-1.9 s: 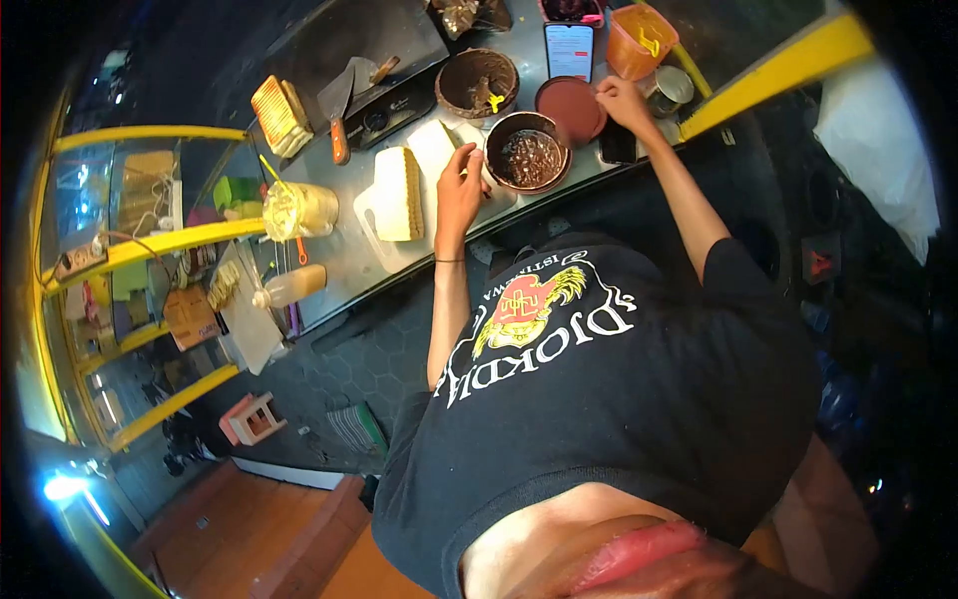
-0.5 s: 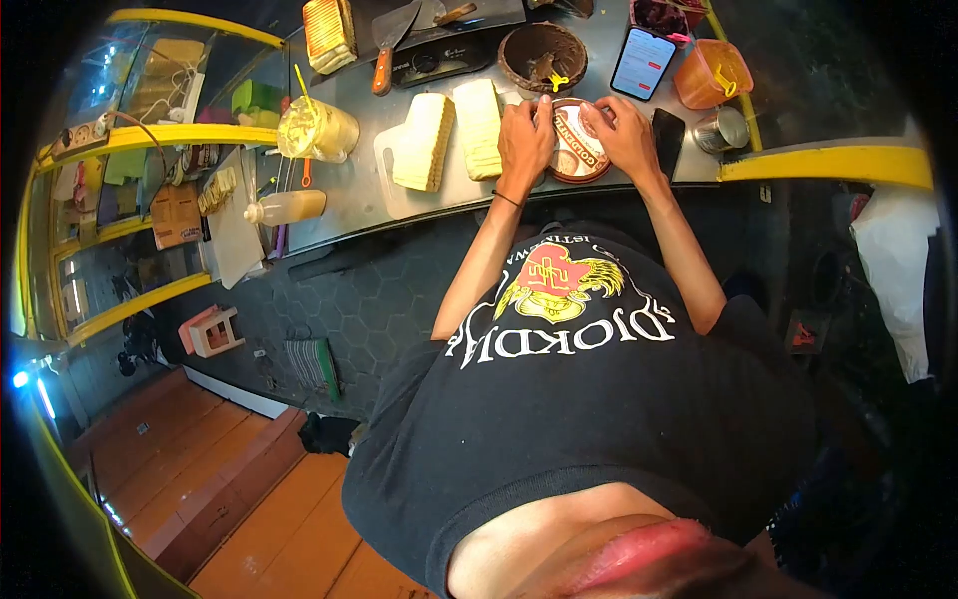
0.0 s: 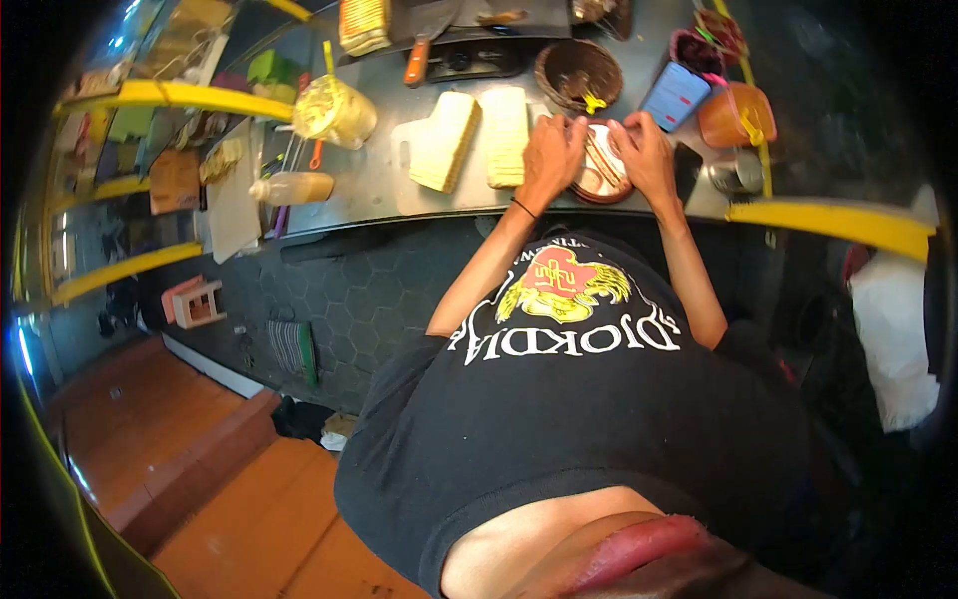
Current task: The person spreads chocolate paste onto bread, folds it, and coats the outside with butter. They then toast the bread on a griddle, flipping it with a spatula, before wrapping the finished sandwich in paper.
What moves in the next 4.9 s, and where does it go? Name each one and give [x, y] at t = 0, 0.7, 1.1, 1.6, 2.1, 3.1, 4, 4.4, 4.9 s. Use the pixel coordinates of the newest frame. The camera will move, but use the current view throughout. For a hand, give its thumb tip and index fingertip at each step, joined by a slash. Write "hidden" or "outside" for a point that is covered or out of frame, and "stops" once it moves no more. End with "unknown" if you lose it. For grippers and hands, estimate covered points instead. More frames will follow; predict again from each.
brown chocolate spread tub: [600, 166] [603, 170] [522, 227] [233, 303] [172, 217] [188, 168] stops
round brown lid with white label: [600, 160] [602, 164] [521, 220] [232, 301] [162, 210] [179, 166] stops
crumpled white cloth: hidden hidden hidden [248, 112] [248, 112] hidden [241, 110] [220, 125] [165, 194]
left hand: [583, 119]/[569, 127] [578, 119]/[565, 128] [476, 199]/[465, 200] [221, 307]/[224, 320] [158, 222]/[163, 227] [165, 214]/[172, 205] [187, 271]/[188, 269] [185, 259]/[188, 257] [246, 245]/[269, 252]
right hand: [615, 120]/[630, 124] [604, 114]/[622, 137] [496, 163]/[523, 170] [312, 237]/[317, 247] [290, 235]/[292, 237] [235, 109]/[243, 104] [257, 111]/[262, 108] [236, 135]/[241, 129] [454, 129]/[467, 127]

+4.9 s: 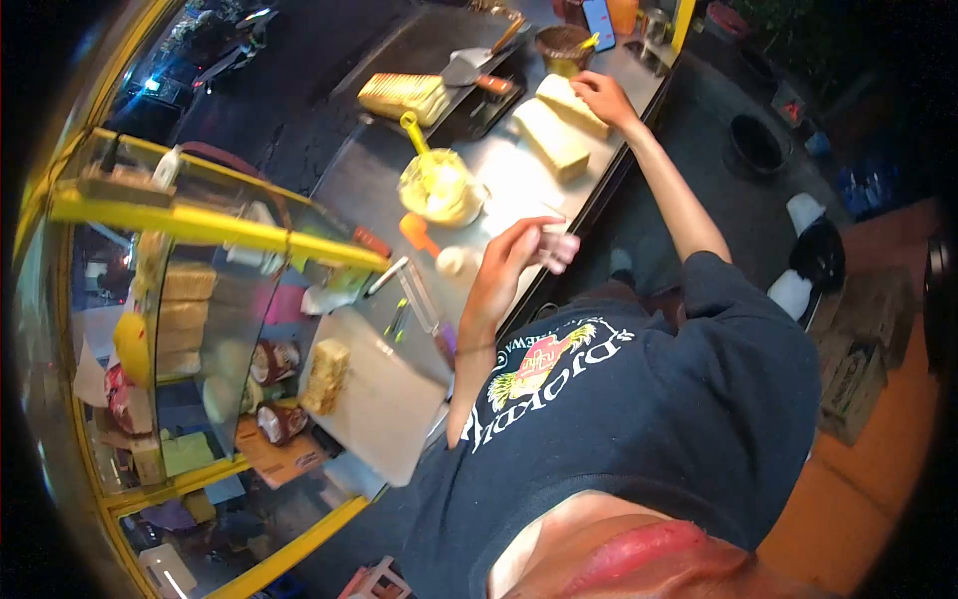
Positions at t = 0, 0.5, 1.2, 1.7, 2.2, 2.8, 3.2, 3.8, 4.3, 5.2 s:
pale split bread loaf: [570, 103] [562, 119] [589, 92] [457, 28] [416, 44] stops
yellow plastic spatula: [416, 138] [416, 138] [416, 138] [416, 138] [416, 138] [416, 138] [416, 138] [416, 138] [429, 158] [435, 142]
left hand: [534, 222]/[560, 218] [569, 102]/[549, 111] [572, 80]/[583, 70] [414, 24]/[436, 1] [432, 14]/[416, 31] [429, 23]/[411, 26] [511, 82]/[508, 79] [473, 188]/[454, 218] [478, 191]/[449, 218] [475, 203]/[454, 215]
right hand: [572, 76]/[571, 80] [592, 98]/[591, 111] [631, 54]/[614, 58] [612, 9]/[595, 23] [678, 82]/[664, 95] [695, 195]/[695, 204] [674, 122]/[677, 132] [408, 141]/[388, 141] [419, 135]/[416, 131] [429, 118]/[439, 116]

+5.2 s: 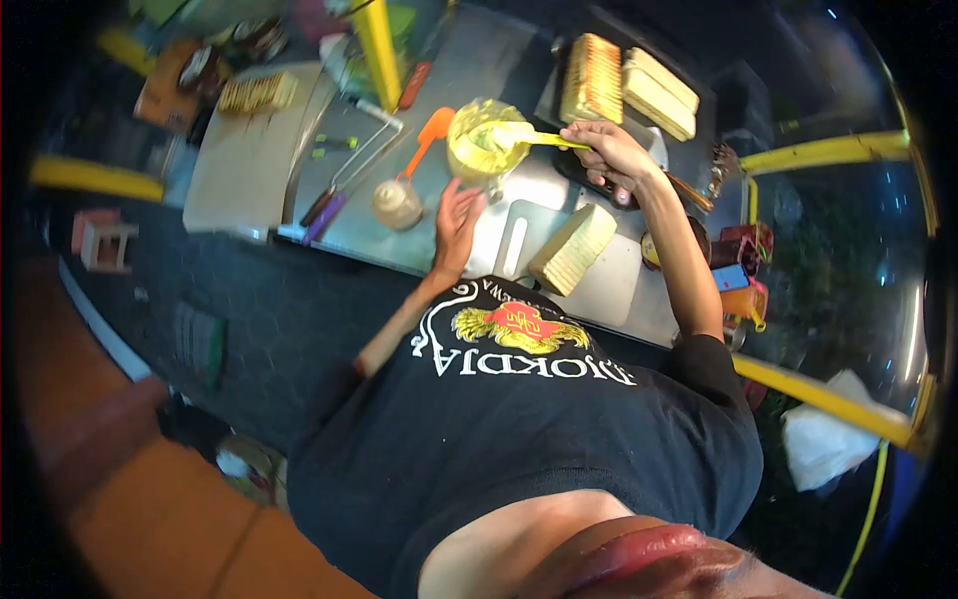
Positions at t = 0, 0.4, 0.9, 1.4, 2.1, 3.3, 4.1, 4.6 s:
yellow plastic spatula: [540, 138] [711, 131] [699, 129] [684, 120] [682, 124] [680, 119] [666, 100] [686, 92]
metal scraper with orange wooden handle: [627, 163] [627, 163] [640, 72] [631, 78] [638, 81] [637, 85] [640, 72] [635, 64]
left hand: [478, 198]/[461, 175] [606, 183]/[614, 195] [642, 91]/[614, 91] [644, 80]/[619, 76] [653, 84]/[622, 78] [660, 84]/[625, 86] [653, 55]/[627, 70] [649, 53]/[622, 68]
right hand: [568, 129]/[573, 140] [724, 159]/[714, 147] [720, 147]/[712, 144] [696, 133]/[689, 130] [696, 139]/[689, 135] [690, 132]/[680, 129] [702, 122]/[691, 119] [699, 101]/[690, 99]

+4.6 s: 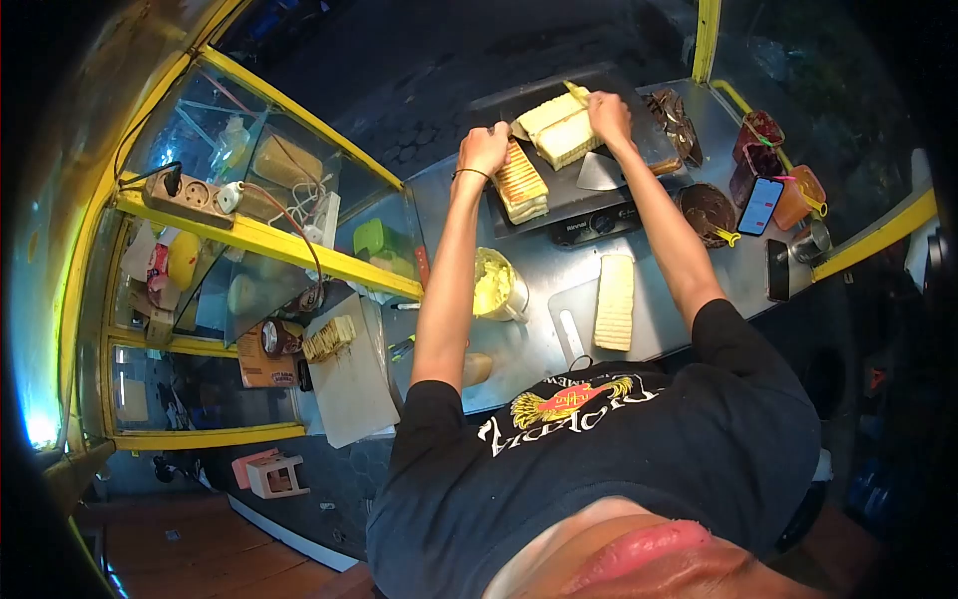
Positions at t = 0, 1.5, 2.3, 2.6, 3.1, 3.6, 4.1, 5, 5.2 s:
pale split bread loaf: [561, 129] [561, 129] [561, 129] [561, 129] [567, 134] [578, 134] [580, 122] [570, 119] [570, 119]
yellow plastic spatula: [579, 94] [537, 124] [591, 93] [590, 85] [581, 122] [545, 114] [549, 76] [495, 290] [495, 290]
metal scraper with orange wooden handle: [516, 130] [515, 131] [513, 128] [516, 126] [526, 155] [563, 174] [565, 168] [581, 216] [581, 216]
left hand: [502, 123]/[504, 151] [500, 118]/[500, 145] [523, 122]/[514, 143] [534, 124]/[516, 140] [530, 158]/[526, 178] [576, 185]/[570, 201] [581, 183]/[577, 201] [538, 405]/[560, 409] [424, 477]/[441, 457]
right hand: [584, 96]/[582, 100] [552, 124]/[550, 121] [590, 100]/[591, 101] [603, 101]/[604, 105] [591, 110]/[593, 109] [566, 109]/[560, 110] [566, 73]/[560, 72] [467, 266]/[458, 246] [385, 440]/[361, 414]

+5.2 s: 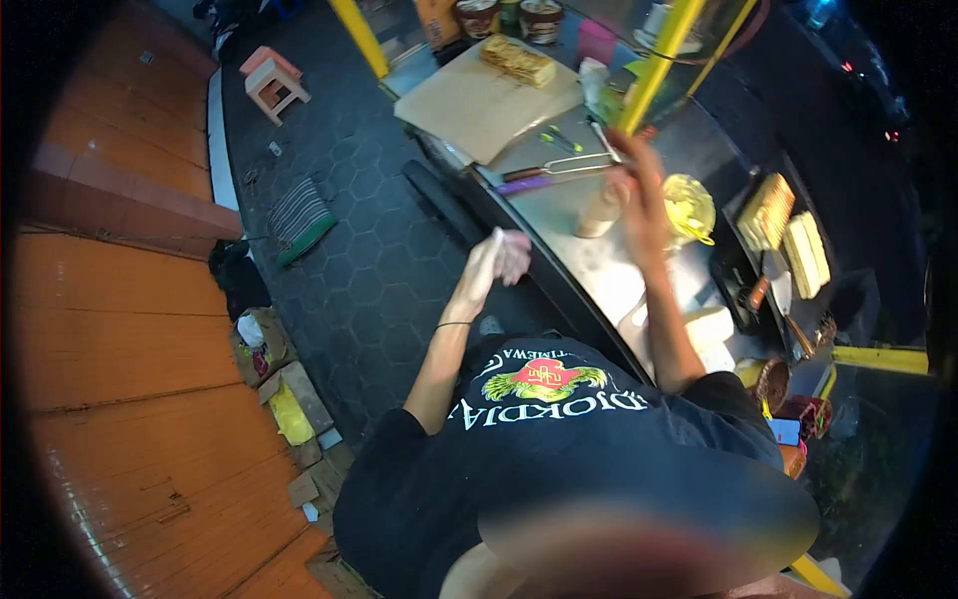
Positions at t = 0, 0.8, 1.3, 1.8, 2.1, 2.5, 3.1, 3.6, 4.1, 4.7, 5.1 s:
toasted chocolate sandwich: [518, 61] [518, 61] [518, 61] [518, 61] [502, 98] hidden hidden hidden hidden hidden hidden
brown wrapping paper sheet: [488, 99] [486, 102] [484, 88] [485, 79] [474, 82] [492, 89] [495, 109] [498, 111] [506, 98] stops
left hand: [496, 226]/[522, 234] [405, 98]/[399, 95] [408, 79]/[412, 86] [435, 126]/[444, 108] [418, 76]/[426, 70] [446, 58]/[445, 57] [466, 105]/[492, 73] [465, 97]/[486, 79] [484, 70]/[492, 74] [547, 86]/[549, 89] [545, 89]/[546, 89]
right hand: [599, 173]/[608, 136] [463, 159]/[464, 159] [445, 119]/[451, 104] [460, 96]/[464, 100] [494, 51]/[496, 52] [494, 106]/[496, 65] [505, 114]/[506, 72] [514, 108]/[514, 83] [551, 85]/[562, 87] [522, 90]/[547, 90] [531, 109]/[542, 95]

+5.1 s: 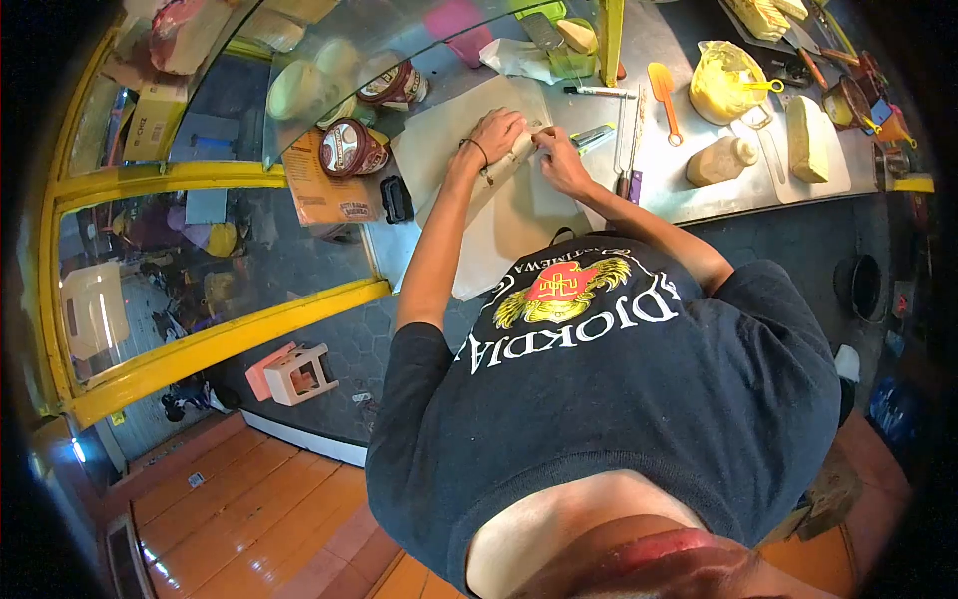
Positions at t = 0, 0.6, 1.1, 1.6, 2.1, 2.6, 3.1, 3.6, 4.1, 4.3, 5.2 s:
brown wrapping paper sheet: [497, 165] [502, 171] [500, 170] [499, 170] [477, 178] [497, 193] [504, 196] [503, 209] [501, 210] [501, 209] [473, 210]
small green and silver stapler: [593, 136] [582, 140] [543, 135] [539, 137] [578, 124] [578, 124] [578, 124] [578, 124] [552, 155] [532, 149] [554, 152]
left hand: [524, 122]/[518, 118] [533, 122]/[529, 127] [533, 120]/[529, 127] [528, 116]/[520, 117] [488, 199]/[499, 202] [479, 144]/[487, 144] [510, 144]/[504, 138] [526, 145]/[524, 146] [520, 137]/[517, 140] [517, 139]/[513, 144] [471, 201]/[464, 191]
right hand: [544, 149]/[532, 128] [587, 143]/[579, 127] [542, 145]/[540, 123] [534, 141]/[533, 125] [500, 121]/[496, 115] [518, 168]/[514, 155] [518, 146]/[515, 144] [551, 141]/[547, 136] [551, 160]/[542, 140] [534, 160]/[524, 139] [561, 159]/[553, 138]

